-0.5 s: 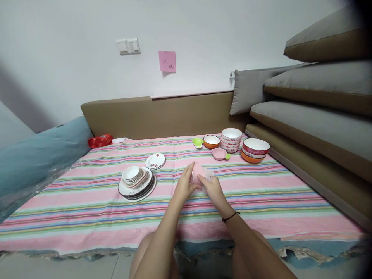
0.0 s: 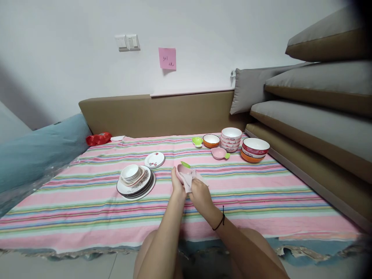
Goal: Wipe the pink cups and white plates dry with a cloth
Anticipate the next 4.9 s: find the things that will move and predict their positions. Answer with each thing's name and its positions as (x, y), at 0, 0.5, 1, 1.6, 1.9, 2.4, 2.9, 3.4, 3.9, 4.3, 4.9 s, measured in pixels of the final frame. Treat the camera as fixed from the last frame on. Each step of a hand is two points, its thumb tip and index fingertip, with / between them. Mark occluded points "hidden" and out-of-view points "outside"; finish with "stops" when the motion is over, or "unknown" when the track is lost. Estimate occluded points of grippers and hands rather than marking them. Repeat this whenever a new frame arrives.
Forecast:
pink cup with green leaf handle: (183, 173) (196, 174) (196, 172) (207, 173) (191, 171) (199, 172) (187, 174) (201, 179) (189, 173) (195, 175) (187, 171)
pale pink wiping cloth: (189, 178) (202, 190) (201, 179) (214, 182) (204, 176) (202, 189) (193, 184) (206, 192) (197, 178) (200, 186) (193, 180)
left hand: (178, 165)/(188, 166) (198, 173)/(198, 165) (183, 162)/(197, 167) (208, 175)/(205, 162) (182, 165)/(196, 168) (202, 173)/(201, 162) (185, 165)/(190, 168) (198, 170)/(202, 164) (184, 163)/(194, 168) (197, 172)/(198, 165) (180, 163)/(186, 163)
right hand: (190, 187)/(184, 181) (204, 171)/(197, 173) (198, 185)/(195, 185) (210, 167)/(207, 165) (198, 185)/(191, 180) (203, 170)/(200, 170) (186, 185)/(183, 182) (208, 167)/(201, 169) (183, 190)/(181, 176) (203, 170)/(197, 171) (187, 189)/(183, 181)

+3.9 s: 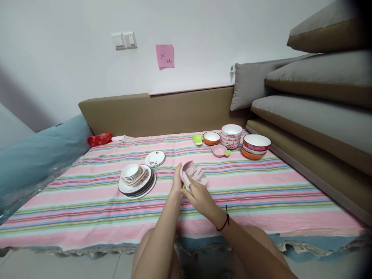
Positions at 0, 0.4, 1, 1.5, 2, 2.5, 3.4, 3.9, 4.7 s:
pink cup with green leaf handle: (188, 172) (194, 173) (187, 170) (178, 170) (173, 173) (170, 173) (173, 173) (190, 158) (219, 147)
pale pink wiping cloth: (196, 177) (198, 185) (192, 179) (204, 182) (207, 194) (207, 190) (205, 198) (204, 194) (204, 194)
left hand: (183, 162)/(193, 167) (196, 171)/(197, 164) (179, 162)/(185, 162) (170, 164)/(174, 160) (164, 167)/(169, 163) (161, 168)/(166, 164) (165, 166)/(171, 163) (181, 157)/(188, 154) (195, 162)/(197, 165)
right hand: (182, 189)/(180, 175) (202, 169)/(196, 169) (186, 188)/(182, 180) (208, 169)/(205, 166) (214, 184)/(214, 180) (210, 178)/(209, 175) (194, 186)/(194, 172) (200, 163)/(198, 167) (224, 146)/(224, 148)

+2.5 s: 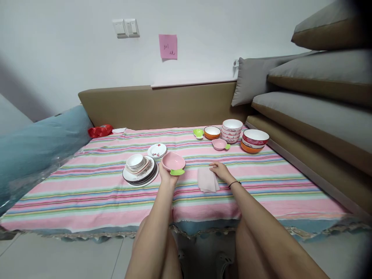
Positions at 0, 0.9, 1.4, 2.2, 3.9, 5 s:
pink cup with green leaf handle: (174, 162) (178, 162) (194, 150) (221, 141) (216, 142) (219, 143)
left hand: (164, 158)/(169, 154) (169, 156)/(174, 153) (184, 148)/(191, 145) (197, 152)/(199, 155) (187, 150)/(189, 155) (172, 152)/(176, 155)
right hand: (210, 169)/(209, 166) (195, 175)/(196, 163) (202, 153)/(201, 157) (224, 140)/(223, 142) (215, 148)/(214, 144) (168, 164)/(167, 165)

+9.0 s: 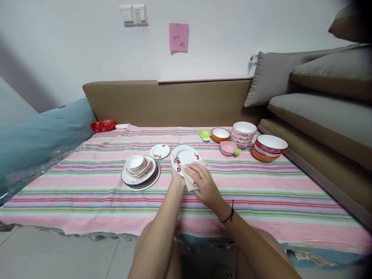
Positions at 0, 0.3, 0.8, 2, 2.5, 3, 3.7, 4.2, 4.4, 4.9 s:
pale pink wiping cloth: (193, 178) (195, 176) (230, 170) (201, 166) (202, 165) (198, 165) (211, 172) (213, 194) (212, 202) (222, 208)
white plate with red flowers: (185, 160) (186, 161) (204, 178) (203, 191) (203, 191) (203, 191) (203, 191) (205, 196) (205, 201) (206, 203)
left hand: (176, 152)/(187, 149) (178, 152)/(188, 149) (198, 165)/(202, 170) (197, 162)/(201, 163) (196, 159)/(199, 162) (191, 158)/(193, 161) (195, 167)/(197, 171) (196, 181)/(194, 185) (196, 187)/(194, 187) (196, 193)/(193, 193)
right hand: (192, 184)/(183, 169) (194, 183)/(187, 167) (234, 158)/(235, 159) (207, 172)/(201, 165) (209, 171)/(202, 171) (205, 173)/(198, 170) (217, 164)/(211, 162) (206, 202)/(198, 188) (206, 213)/(197, 197) (211, 217)/(205, 199)

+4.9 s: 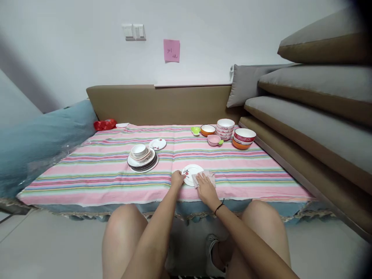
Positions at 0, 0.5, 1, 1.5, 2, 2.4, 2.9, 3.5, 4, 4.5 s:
pale pink wiping cloth: (205, 178) (202, 175) (206, 179) (206, 177) (203, 172) (203, 173) (204, 174) (199, 175) stops
left hand: (186, 171)/(184, 172) (185, 173)/(184, 176) (188, 178)/(186, 174) (188, 184)/(185, 171) (184, 177)/(183, 171) (186, 178)/(184, 170) (185, 181)/(185, 174) (183, 182)/(185, 176) (179, 174)/(182, 168) (175, 170)/(181, 164)
right hand: (197, 187)/(193, 176) (198, 184)/(193, 173) (202, 186)/(197, 176) (204, 185)/(197, 175) (202, 177)/(197, 169) unknown

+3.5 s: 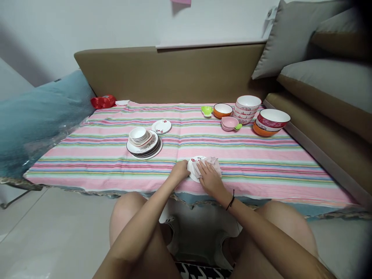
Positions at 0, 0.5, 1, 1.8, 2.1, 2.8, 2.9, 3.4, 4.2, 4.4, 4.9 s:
pale pink wiping cloth: (208, 167) (207, 167) (206, 168) (209, 179) (208, 178) (207, 171) (203, 169) (208, 168) (210, 167) (204, 167) (207, 171)
white plate with red flowers: (199, 168) (199, 168) (199, 168) (200, 167) (201, 167) (197, 160) (200, 160) (196, 163) (199, 163) (198, 160) (201, 165)
left hand: (189, 172)/(191, 165) (184, 165)/(188, 157) (180, 161)/(187, 153) (188, 166)/(190, 164) (193, 171)/(192, 161) (192, 164)/(187, 152) (192, 165)/(189, 152) (191, 163)/(189, 154) (194, 159)/(192, 154) (194, 161)/(192, 154) (194, 172)/(194, 156)
right hand: (201, 176)/(196, 164) (204, 178)/(194, 169) (205, 180)/(194, 171) (211, 188)/(200, 177) (208, 188)/(200, 175) (205, 180)/(198, 168) (205, 179)/(198, 167) (203, 177)/(201, 164) (204, 176)/(199, 164) (202, 178)/(197, 165) (201, 182)/(194, 169)

